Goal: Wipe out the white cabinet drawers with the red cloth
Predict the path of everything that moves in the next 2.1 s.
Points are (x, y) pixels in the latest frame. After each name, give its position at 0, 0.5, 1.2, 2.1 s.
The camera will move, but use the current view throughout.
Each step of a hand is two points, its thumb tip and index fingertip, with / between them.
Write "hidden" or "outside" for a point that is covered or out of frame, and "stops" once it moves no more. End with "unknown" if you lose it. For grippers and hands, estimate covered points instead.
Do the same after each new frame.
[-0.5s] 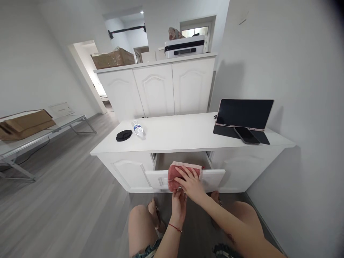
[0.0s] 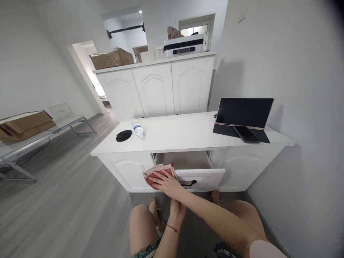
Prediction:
red cloth: (160, 176) (193, 176) (197, 189) (177, 177)
right hand: (157, 187)/(152, 185) (190, 183)/(184, 180) (191, 188)/(195, 185) (176, 182)/(173, 177)

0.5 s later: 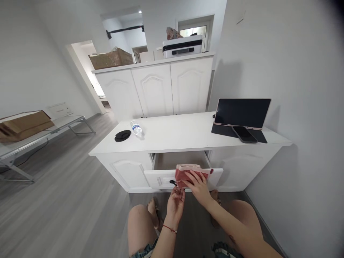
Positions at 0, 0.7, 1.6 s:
red cloth: (191, 176) (196, 188) (175, 176)
left hand: (181, 196)/(176, 188) (176, 196)/(174, 187) (166, 199)/(165, 194)
right hand: (188, 183)/(182, 180) (189, 188)/(193, 185) (175, 181)/(172, 177)

